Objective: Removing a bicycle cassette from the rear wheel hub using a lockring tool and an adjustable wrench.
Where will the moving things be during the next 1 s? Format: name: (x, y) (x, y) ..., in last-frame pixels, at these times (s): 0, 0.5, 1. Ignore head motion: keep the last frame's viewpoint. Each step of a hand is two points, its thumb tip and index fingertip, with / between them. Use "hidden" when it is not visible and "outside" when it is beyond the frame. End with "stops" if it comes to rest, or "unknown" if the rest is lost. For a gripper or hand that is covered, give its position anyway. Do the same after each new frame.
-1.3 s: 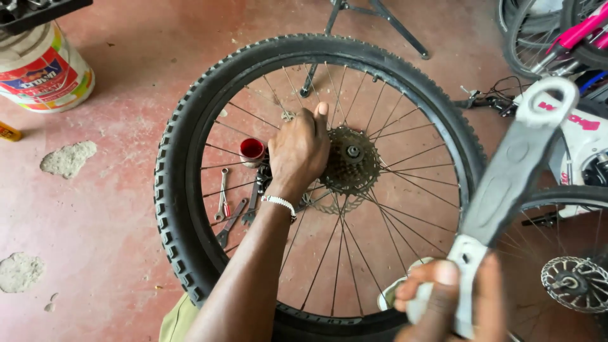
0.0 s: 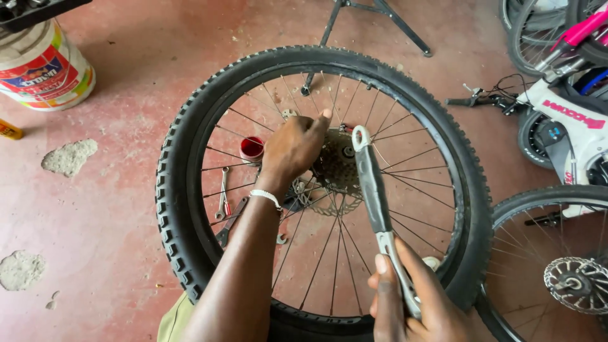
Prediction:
adjustable wrench with grey-black handle: (383, 228) (411, 200) (429, 208)
left hand: (323, 115)/(313, 147) (314, 124)/(311, 138) (314, 121)/(312, 139)
right hand: (383, 272)/(393, 246) (401, 259)/(407, 231) (407, 262)/(411, 239)

